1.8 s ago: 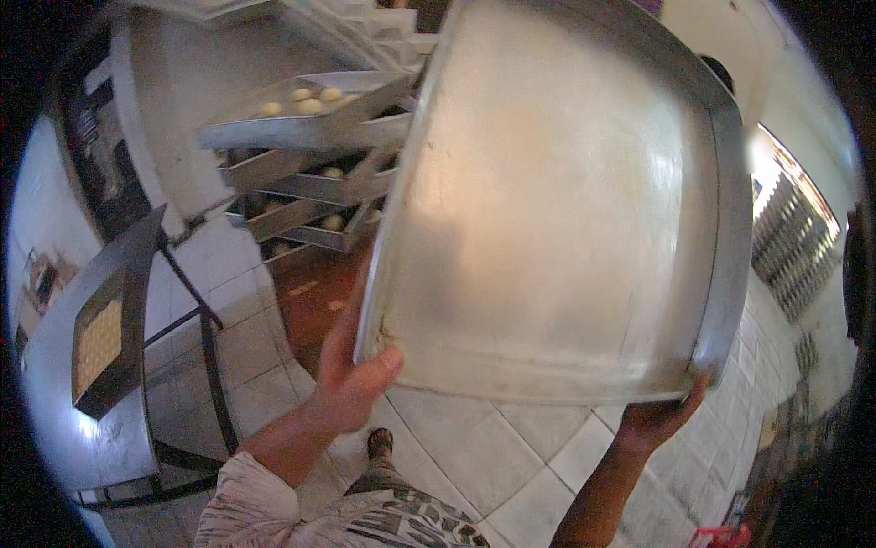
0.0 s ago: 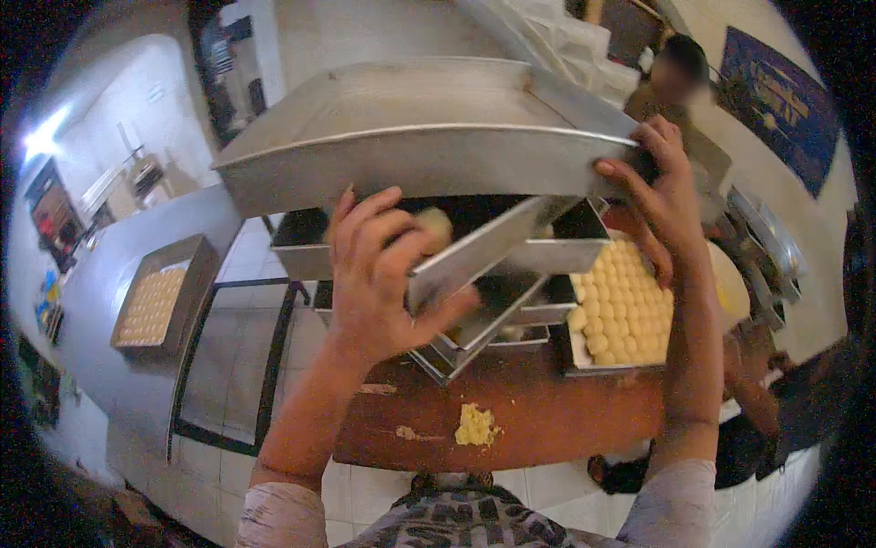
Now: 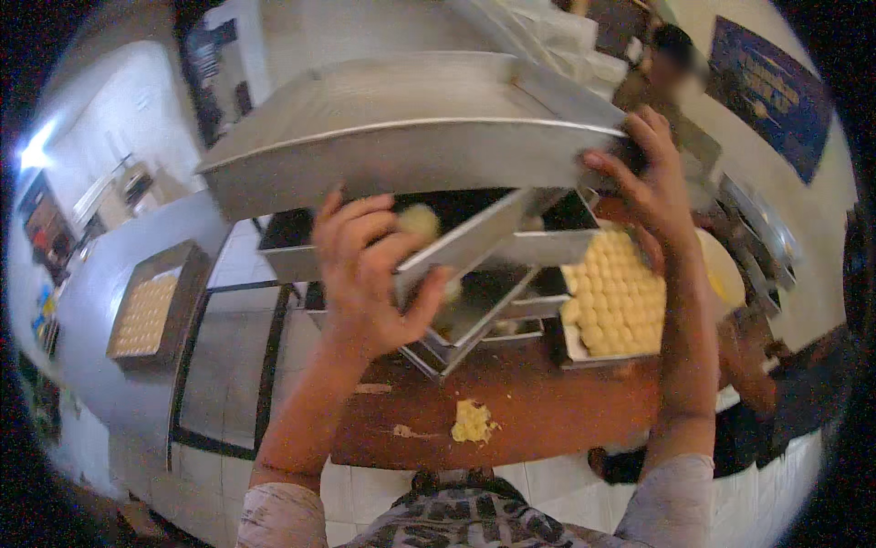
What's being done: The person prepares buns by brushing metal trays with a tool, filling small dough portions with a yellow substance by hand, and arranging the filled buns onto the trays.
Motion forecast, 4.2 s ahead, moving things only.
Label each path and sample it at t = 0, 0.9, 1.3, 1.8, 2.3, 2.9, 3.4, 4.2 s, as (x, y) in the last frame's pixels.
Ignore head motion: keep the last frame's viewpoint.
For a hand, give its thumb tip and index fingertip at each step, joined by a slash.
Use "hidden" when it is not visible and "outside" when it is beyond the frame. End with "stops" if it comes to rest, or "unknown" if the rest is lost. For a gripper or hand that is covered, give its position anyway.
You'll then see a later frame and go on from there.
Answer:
large metal baking tray: (418, 126) (433, 140) (433, 140) (433, 140) (429, 143) (406, 143) (381, 150) (462, 142)
red-handled pastry brush: hidden hidden (550, 183) (540, 39) (585, 102) (449, 90) (366, 76) hidden
left hand: (438, 271)/(411, 233) (374, 417)/(343, 415) (374, 431)/(351, 421) (221, 290)/(183, 258) (295, 190)/(265, 164) (319, 198)/(283, 161) (328, 207)/(295, 180) (242, 206)/(224, 173)
right hand: (585, 161)/(612, 135) (562, 190)/(559, 186) (547, 183)/(544, 177) (547, 34)/(542, 27) (608, 96)/(588, 94) (460, 75)/(455, 83) (357, 84)/(358, 82) (696, 66)/(694, 55)

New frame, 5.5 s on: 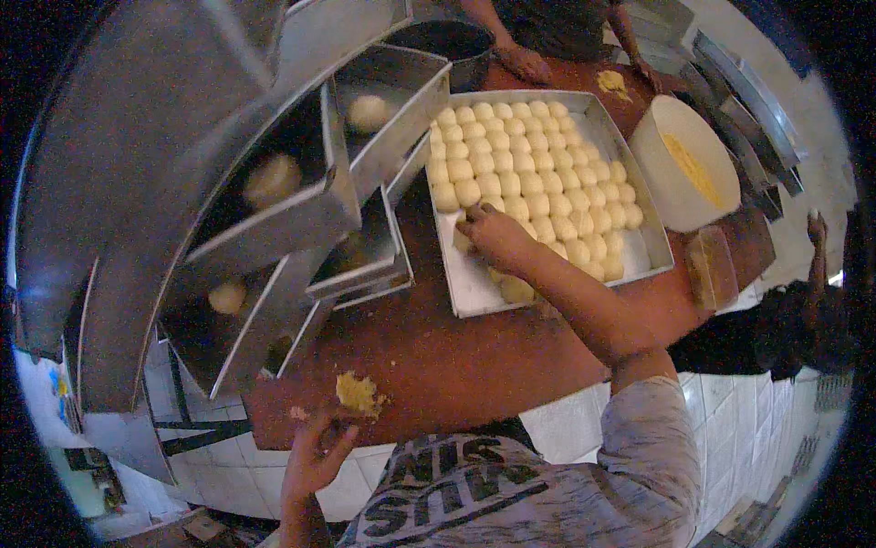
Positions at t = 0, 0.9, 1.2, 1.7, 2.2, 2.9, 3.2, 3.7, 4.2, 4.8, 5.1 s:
dough ball: (465, 236) (286, 449) (299, 434) (346, 408) (317, 442) (355, 463) (344, 463) (316, 494) (306, 438) hidden hidden
left hand: (354, 432)/(352, 417) (306, 447)/(295, 430) (307, 429)/(299, 413) (365, 413)/(353, 373) (317, 410)/(328, 386) (357, 417)/(376, 401) (334, 403)/(366, 402) (287, 433)/(343, 376) (362, 407)/(350, 388) outside/(303, 543) unknown
right hand: (474, 239)/(466, 225) (372, 398)/(341, 395) (397, 388)/(379, 382) (389, 403)/(363, 384) (370, 432)/(346, 421) (378, 428)/(366, 413) (378, 438)/(371, 428) (375, 470)/(353, 464) (376, 413)/(364, 394) unknown

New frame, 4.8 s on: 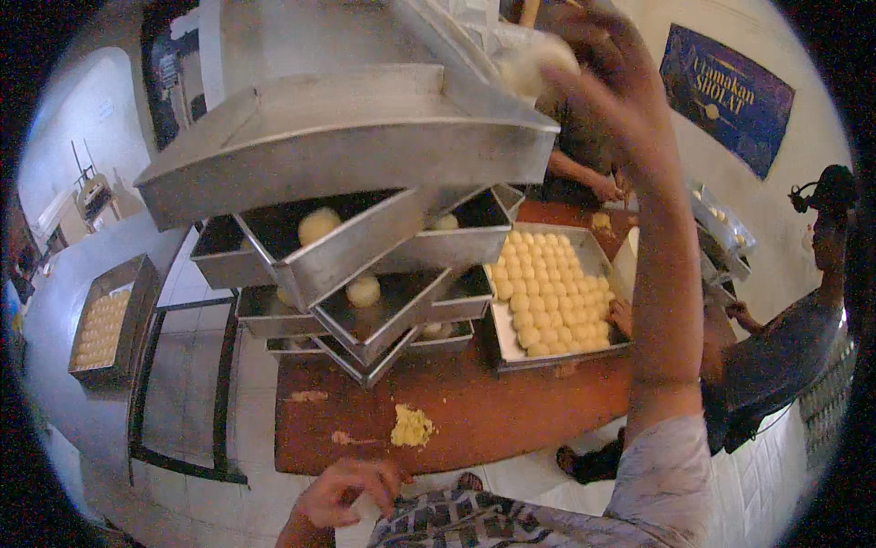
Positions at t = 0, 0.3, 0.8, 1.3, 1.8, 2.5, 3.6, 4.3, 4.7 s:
dough ball: (538, 351) (538, 351) (538, 351) (538, 351) (532, 335) (491, 365) (336, 464) (433, 405) (451, 405)
left hand: (373, 525)/(390, 508) outside (530, 434)/(524, 439) (489, 433)/(476, 424) (524, 351)/(520, 327) (496, 373)/(490, 362) (345, 469)/(342, 461) (431, 418)/(422, 402) (455, 423)/(435, 383)
right hand: (547, 66)/(554, 15) (429, 75)/(435, 60) (581, 375)/(580, 362) (663, 347)/(666, 346) (686, 349)/(688, 344) (651, 188)/(646, 178) (423, 424)/(402, 417) (455, 416)/(448, 400) (462, 415)/(452, 387)

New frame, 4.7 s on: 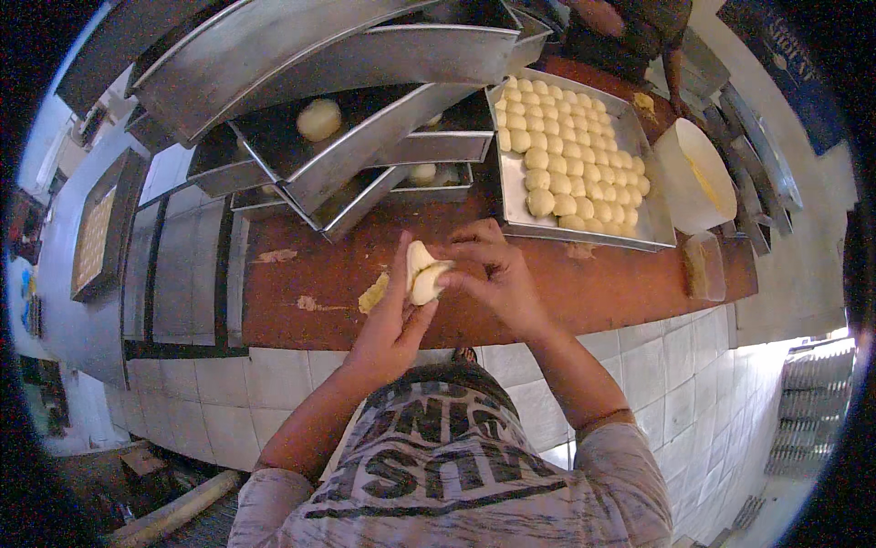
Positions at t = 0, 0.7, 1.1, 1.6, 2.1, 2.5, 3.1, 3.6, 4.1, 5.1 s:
large metal baking tray: (301, 48) (301, 48) (301, 48) (301, 48) (301, 48) (301, 48) (301, 48) outside (300, 30) (300, 30)
dough ball: (424, 274) (432, 281) (436, 293) (413, 298) (369, 279) hidden hidden hidden hidden hidden
dough ball: (541, 203) (541, 203) (541, 203) (541, 203) (541, 203) (541, 203) (541, 203) (541, 203) (541, 203) (314, 338)
left hand: (432, 298)/(412, 241) (420, 253)/(432, 264) (442, 277)/(431, 270) (416, 258)/(421, 225) (404, 291)/(362, 238) (342, 302)/(320, 253) (271, 286)/(264, 274) (207, 50)/(213, 56) (258, 302)/(242, 284) (321, 342)/(292, 316)
right hand: (444, 288)/(435, 248) (446, 280)/(445, 265) (444, 280)/(438, 263) (440, 279)/(434, 274) (384, 306)/(354, 261) unknown

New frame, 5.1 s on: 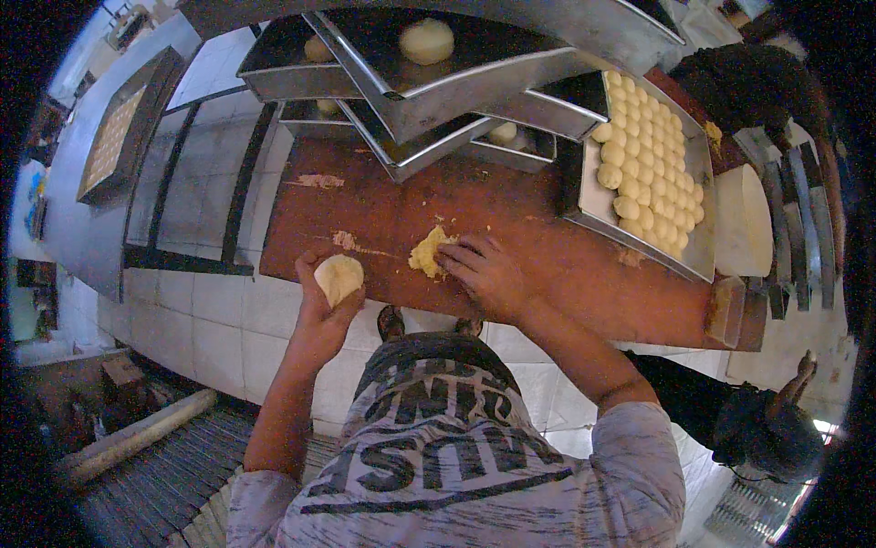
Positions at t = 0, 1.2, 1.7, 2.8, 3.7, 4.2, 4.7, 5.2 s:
dough ball: (338, 278) (450, 229) (463, 249) (422, 215) hidden hidden hidden hidden
dough ball: (609, 175) (609, 175) (609, 175) (609, 175) (609, 175) (602, 176) (471, 300) (353, 260)
left hand: (357, 289)/(328, 253) (463, 210)/(481, 197) (483, 218)/(497, 222) (446, 232)/(412, 197) (328, 270)/(324, 247) (384, 267)/(385, 256) (468, 294)/(456, 255) (361, 274)/(351, 249)
right hand: (465, 280)/(438, 258) (481, 277)/(483, 241) (517, 271)/(523, 254) (447, 246)/(438, 201) unknown

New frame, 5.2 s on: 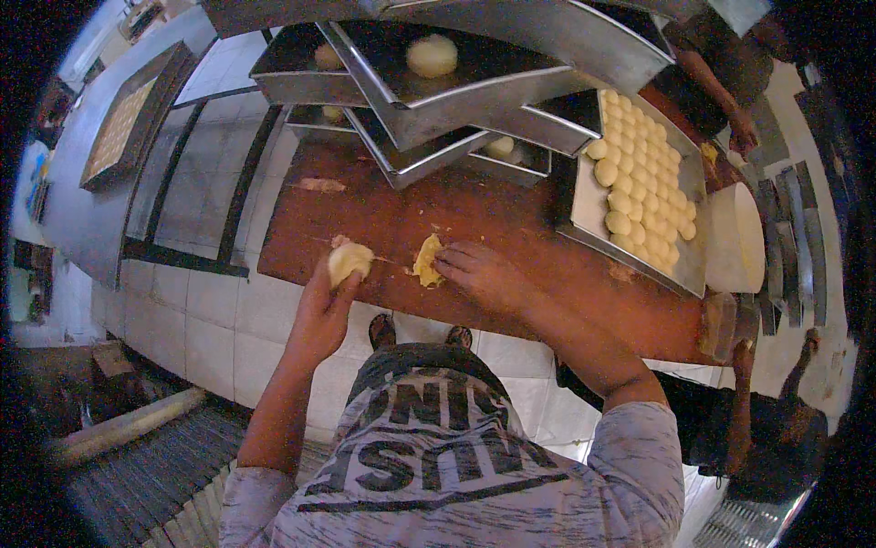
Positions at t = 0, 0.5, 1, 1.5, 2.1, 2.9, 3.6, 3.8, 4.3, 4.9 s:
dough ball: (349, 263) (461, 242) (447, 248) (459, 263) (424, 294) (458, 263) hidden outside outside hidden
left hand: (356, 277)/(348, 252) (453, 256)/(452, 228) (444, 267)/(440, 217) (471, 254)/(463, 244) (433, 230)/(439, 251) (467, 274)/(447, 226) (354, 233)/(338, 234) (350, 232)/(336, 221) (347, 244)/(327, 229) (341, 237)/(333, 228)
right hand: (457, 282)/(436, 263) (484, 261)/(486, 236) (454, 267)/(454, 229) (469, 260)/(468, 238) (458, 301)/(453, 281) (458, 294)/(450, 244) unknown

